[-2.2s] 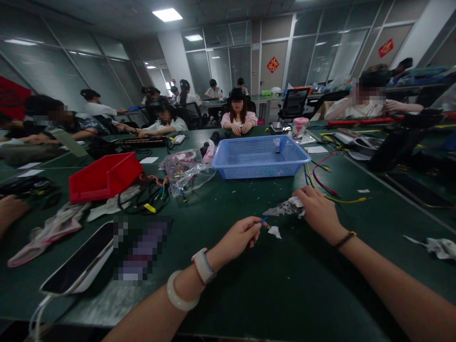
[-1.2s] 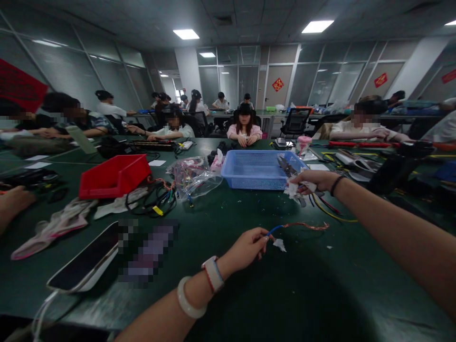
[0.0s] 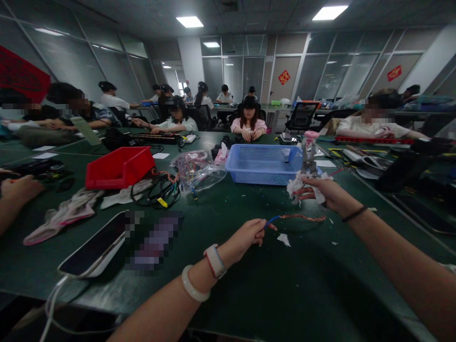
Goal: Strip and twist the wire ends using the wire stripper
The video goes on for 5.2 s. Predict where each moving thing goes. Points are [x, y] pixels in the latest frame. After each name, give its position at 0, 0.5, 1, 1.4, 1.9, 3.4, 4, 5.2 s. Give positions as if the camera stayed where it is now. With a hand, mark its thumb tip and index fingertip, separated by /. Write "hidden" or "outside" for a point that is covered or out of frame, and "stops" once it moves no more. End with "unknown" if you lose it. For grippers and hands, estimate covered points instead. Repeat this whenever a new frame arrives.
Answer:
wire stripper with tissue-wrapped handles: [309, 178] [324, 200] [307, 207] [297, 215] [294, 218] [296, 223] [300, 230] [290, 235]
blue wire with bare twisted copper end: [284, 217] [283, 207] [271, 198] [277, 197] [267, 197] [274, 198] [277, 200] [270, 201]
left hand: [267, 222]/[276, 230] [275, 226]/[276, 230] [274, 224]/[269, 226] [273, 223]/[265, 225] [271, 220]/[263, 222] [273, 228]/[276, 223] [274, 228]/[276, 222] [266, 214]/[269, 213]
right hand: [300, 180]/[298, 179] [314, 205]/[312, 198] [318, 219]/[309, 202] [311, 226]/[301, 210] [309, 230]/[296, 215] [304, 229]/[294, 220] [296, 238]/[301, 245] [283, 239]/[281, 253]

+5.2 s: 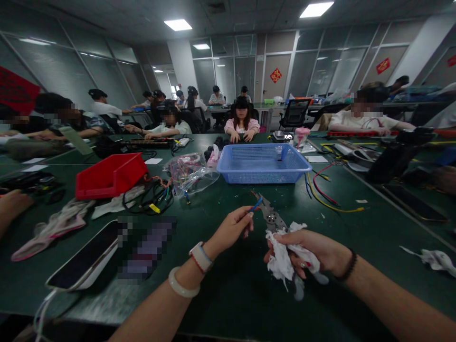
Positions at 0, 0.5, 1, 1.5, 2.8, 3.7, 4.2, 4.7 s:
wire stripper with tissue-wrapped handles: [279, 233] [285, 240] [298, 204] [297, 211] [291, 220] [293, 225] [292, 221] [290, 218]
blue wire with bare twisted copper end: [259, 200] [260, 199] [261, 198] [275, 211] [282, 221] [277, 226] [273, 229] [274, 230]
left hand: [255, 214]/[259, 212] [254, 214]/[259, 216] [254, 214]/[260, 215] [264, 228]/[268, 234] [266, 231]/[264, 242] [268, 233]/[271, 244] [269, 234]/[275, 244] [273, 240]/[280, 244]
right hand: [273, 238]/[271, 251] [282, 253]/[270, 262] [291, 215]/[289, 218] [304, 218]/[292, 201] [299, 219]/[290, 207] [300, 218]/[296, 215] [305, 213]/[294, 203] [307, 217]/[290, 202]

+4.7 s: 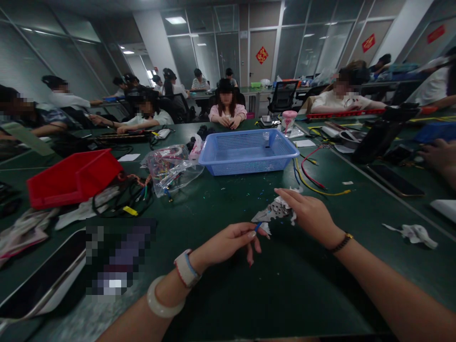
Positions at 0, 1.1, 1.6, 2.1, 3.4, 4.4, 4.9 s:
blue wire with bare twisted copper end: [260, 223] [255, 206] [256, 206] [256, 210] [262, 208] stops
left hand: [259, 235]/[266, 238] [262, 241]/[268, 240] [261, 240]/[267, 237] [262, 242]/[268, 238] [171, 246]/[175, 228] unknown
right hand: [295, 205]/[277, 191] [291, 217]/[269, 191] [287, 209]/[273, 196] [284, 208]/[277, 203] [290, 209]/[279, 199] stops

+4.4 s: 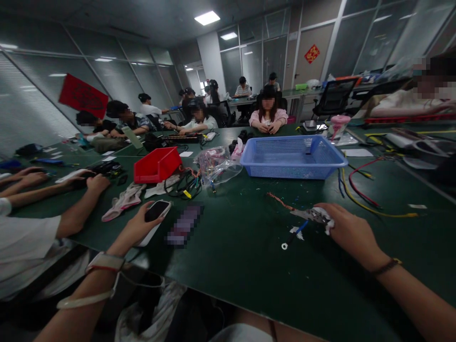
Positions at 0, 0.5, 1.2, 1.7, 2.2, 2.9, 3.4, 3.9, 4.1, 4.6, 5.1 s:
wire stripper with tissue-wrapped handles: [318, 216] [317, 216] [317, 217] [317, 217] [316, 218] [321, 211] [317, 214] [311, 220] [312, 224] [310, 227] [310, 221]
right hand: [326, 218]/[316, 207] [326, 220]/[315, 208] [327, 220]/[315, 208] [328, 220]/[315, 209] [326, 220]/[315, 210] [335, 214]/[322, 202] [335, 220]/[315, 199] [332, 222]/[311, 200] [330, 221]/[313, 206] [321, 218]/[314, 216] [330, 220]/[310, 205]

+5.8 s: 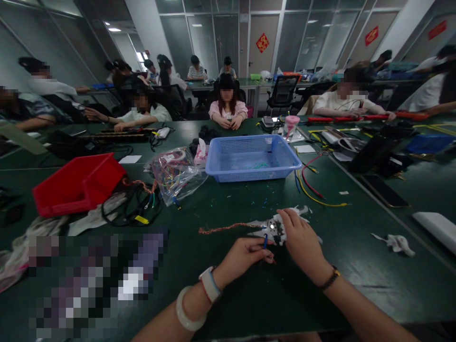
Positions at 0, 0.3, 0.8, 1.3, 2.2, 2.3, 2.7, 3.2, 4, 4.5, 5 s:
wire stripper with tissue-wrapped handles: [275, 227] [276, 230] [268, 231] [270, 226] [279, 218] [281, 220] [281, 223] [283, 162] [287, 191] [289, 203] [306, 216]
blue wire with bare twisted copper end: [247, 224] [247, 225] [238, 232] [247, 222] [262, 218] [261, 220] [262, 218] [250, 211] stops
left hand: [272, 253]/[275, 245] [273, 255]/[276, 245] [273, 252]/[275, 246] [271, 253]/[275, 246] [265, 243]/[272, 243] [264, 242]/[272, 243] [266, 244]/[272, 246] [258, 232]/[263, 230] [259, 233]/[264, 232] [257, 231]/[261, 229] [256, 234]/[260, 229]
right hand: [293, 229]/[278, 213] [292, 231]/[279, 219] [285, 228]/[274, 222] [287, 222]/[274, 214] [285, 212]/[282, 216] [286, 219]/[287, 225] [291, 241]/[292, 239] [280, 171]/[281, 172] [283, 200]/[281, 203] [295, 213]/[290, 190] [300, 215]/[311, 194]

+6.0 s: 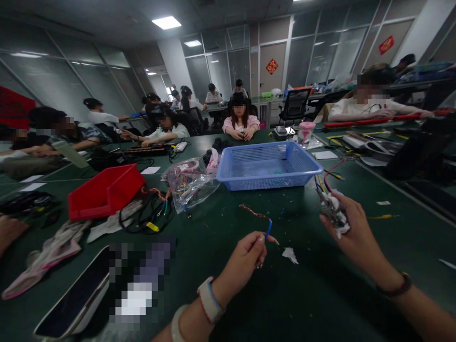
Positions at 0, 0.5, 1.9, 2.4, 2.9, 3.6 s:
wire stripper with tissue-wrapped handles: [333, 208] [317, 222] [304, 231] [301, 229] [304, 234] [313, 244]
blue wire with bare twisted copper end: [267, 219] [269, 226] [272, 224] [274, 230] [283, 227] [285, 223]
left hand: [265, 236]/[274, 244] [275, 248]/[282, 253] [275, 254]/[283, 245] [278, 255]/[282, 244] [278, 256]/[284, 248] [281, 262]/[290, 261]
right hand: [323, 218]/[331, 194] [319, 229]/[315, 201] [313, 236]/[302, 227] [316, 237]/[301, 223] [316, 239]/[304, 234] [312, 256]/[323, 263]

